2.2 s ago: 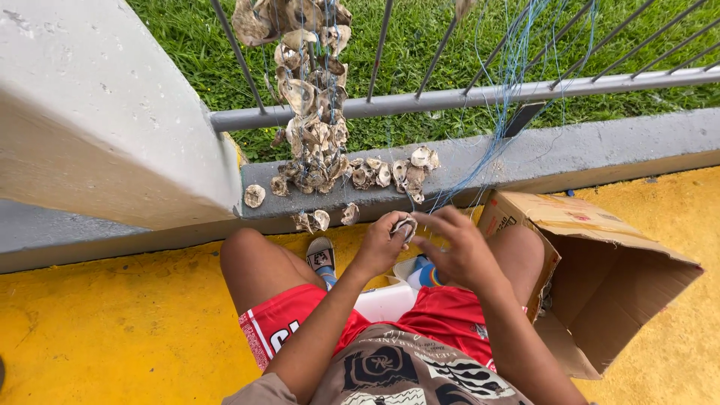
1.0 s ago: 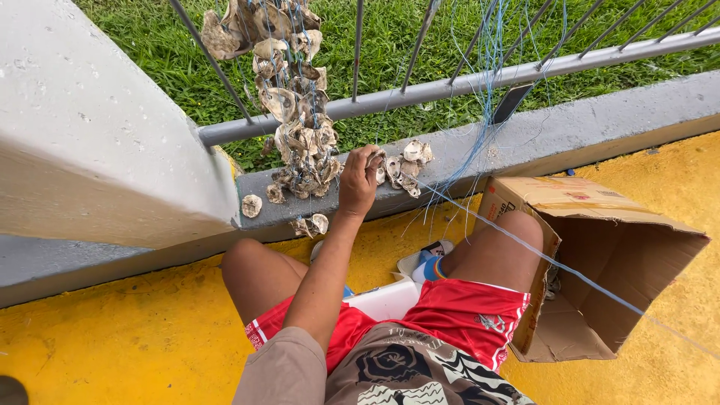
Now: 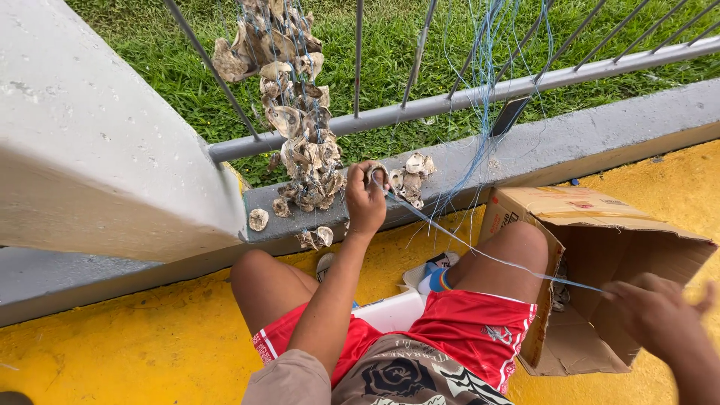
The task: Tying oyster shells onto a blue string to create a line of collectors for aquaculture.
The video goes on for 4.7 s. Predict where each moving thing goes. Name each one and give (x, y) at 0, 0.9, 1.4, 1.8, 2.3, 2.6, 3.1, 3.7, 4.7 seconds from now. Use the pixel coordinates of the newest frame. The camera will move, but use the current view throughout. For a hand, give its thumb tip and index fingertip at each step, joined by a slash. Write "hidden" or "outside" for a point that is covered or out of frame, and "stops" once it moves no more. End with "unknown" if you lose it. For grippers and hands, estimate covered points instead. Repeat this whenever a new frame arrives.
blue string: (495, 260) (414, 147) (413, 150) (383, 155) (405, 151) (389, 136) (380, 143) (398, 189) (406, 192)
small oyster shell: (378, 177) (390, 195) (382, 194) (383, 195) (374, 170) (355, 171) (362, 177) (385, 176) (399, 151)
left hand: (379, 169)/(380, 170) (390, 187)/(393, 184) (392, 187)/(390, 184) (383, 185)/(380, 183) (379, 161)/(374, 156) (363, 158)/(366, 157) (373, 165)/(370, 163) (390, 165)/(396, 167) (406, 154)/(408, 150)
right hand: (613, 296)/(612, 288) (412, 161)/(404, 155) (407, 169)/(403, 167) (381, 194)/(383, 186) (402, 187)/(400, 186) (408, 229)/(408, 230) (417, 196)/(409, 165) (387, 192)/(388, 184) (407, 201)/(407, 203)

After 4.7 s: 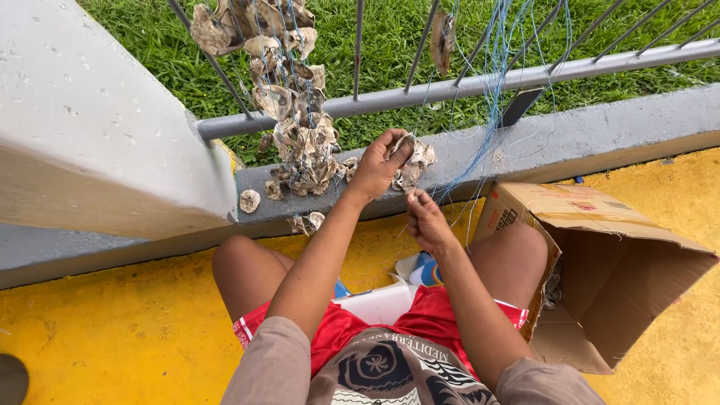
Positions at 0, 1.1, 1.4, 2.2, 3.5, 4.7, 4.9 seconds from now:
blue string: (407, 186) (522, 241) (464, 238) (447, 223) (502, 209) (402, 210) (407, 214)
small oyster shell: (403, 147) (395, 107) (357, 159) stops
white cupped oyster shell: hidden hidden hidden (414, 144) (383, 206) (384, 244) (384, 243)
left hand: (410, 148)/(412, 143) (369, 129)/(386, 120) (392, 151)/(387, 153) (420, 147)/(397, 134) (370, 194)/(385, 196) (394, 242)/(386, 239) (388, 241)/(383, 235)
right hand: (408, 196)/(408, 197) (651, 281)/(629, 284) (567, 290)/(560, 307) (564, 279)/(560, 285) (539, 266)/(529, 254) (398, 253)/(383, 226) (394, 254)/(379, 246)

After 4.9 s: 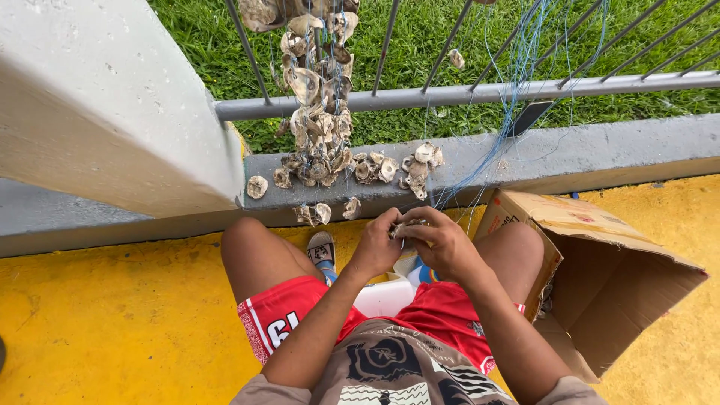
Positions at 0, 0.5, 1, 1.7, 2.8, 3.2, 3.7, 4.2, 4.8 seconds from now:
blue string: (431, 202) (474, 218) (444, 230) (436, 227) (413, 207) (406, 204) (397, 238) (398, 235) (389, 215)
white cupped oyster shell: (403, 230) (395, 185) (390, 194) (381, 202) (388, 226) (367, 216) (393, 215) (396, 212) (355, 192)
left hand: (405, 230)/(400, 223) (399, 186)/(395, 174) (394, 194)/(391, 181) (387, 200)/(384, 192) (396, 221)/(397, 209) (374, 208)/(381, 205) (400, 206)/(397, 203) (401, 207)/(403, 202) (358, 186)/(364, 187)
right hand: (414, 240)/(401, 231) (589, 252)/(580, 247) (497, 266)/(492, 263) (497, 257)/(495, 253) (404, 195)/(399, 186) (412, 222)/(405, 220) (389, 257)/(390, 260) (394, 257)/(393, 258) (410, 235)/(407, 242)

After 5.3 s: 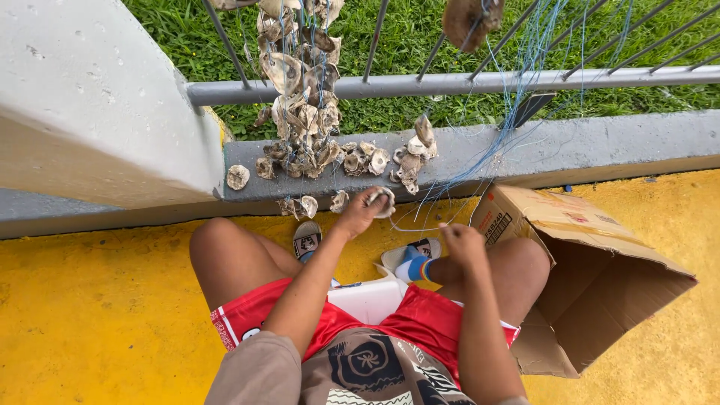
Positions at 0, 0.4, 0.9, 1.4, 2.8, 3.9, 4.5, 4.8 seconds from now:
blue string: (414, 230) (455, 215) (444, 218) (437, 225) (409, 214) (406, 216) (405, 205) (401, 209)
white cupped oyster shell: (381, 202) (426, 152) (353, 187) stops
pale oval oyster shell: hidden (384, 152) (378, 154) (376, 156) (371, 228) (371, 236) stops
left hand: (384, 198)/(390, 198) (382, 172)/(393, 171) (372, 153)/(368, 155) (367, 155)/(366, 157) (371, 212)/(385, 211) (373, 220)/(385, 225) (373, 223)/(387, 227) (376, 229)/(382, 227)
right hand: (443, 225)/(446, 233) (558, 234)/(543, 247) (513, 257)/(499, 275) (520, 261)/(505, 277) (406, 243)/(405, 243) (402, 246)/(399, 246) (395, 243)/(398, 243) (386, 246)/(382, 228)

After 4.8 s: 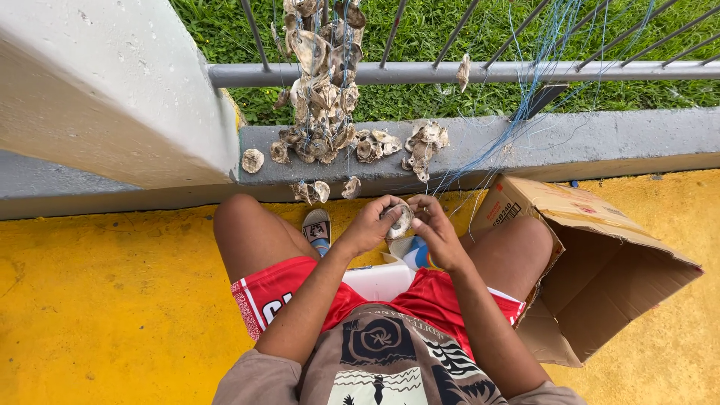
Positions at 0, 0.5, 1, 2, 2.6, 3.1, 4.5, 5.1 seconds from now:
blue string: (429, 191) (407, 210) (393, 211) (381, 186) (389, 184) (393, 192) (392, 196) (385, 196)
pale oval oyster shell: (398, 219) (381, 217) (367, 209) (380, 224) (384, 218) (385, 219) (383, 227) (383, 229)
left hand: (402, 211)/(407, 210) (383, 213)/(382, 206) (372, 213)/(372, 207) (383, 217)/(381, 216) (385, 207)/(388, 207) (384, 206)/(386, 206) (385, 212)/(381, 211) (384, 217)/(380, 214)
right hand: (413, 227)/(410, 209) (423, 213)/(422, 206) (421, 214)/(419, 211) (384, 202)/(382, 202) (392, 223)/(393, 222) (395, 203)/(395, 203) (395, 214)/(396, 207) (396, 222)/(391, 221)

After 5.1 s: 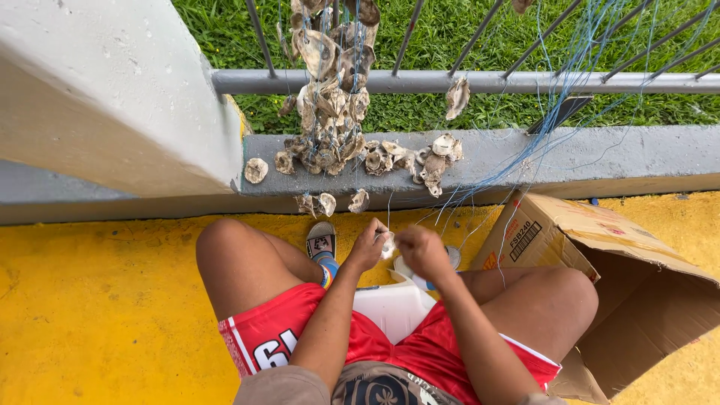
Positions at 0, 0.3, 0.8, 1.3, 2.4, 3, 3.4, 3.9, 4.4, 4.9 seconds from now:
blue string: (389, 211) (397, 215) (402, 211) (400, 216) (407, 211) (405, 211) (402, 217) (399, 208) stops
right hand: (400, 240)/(395, 238) (405, 210)/(404, 207) (405, 237)/(405, 235) (395, 228)/(398, 228) (390, 227)/(393, 229) (391, 228)/(391, 222) (394, 228)/(397, 228) (399, 225)/(396, 219) (391, 228)/(387, 222) (391, 227)/(385, 219)

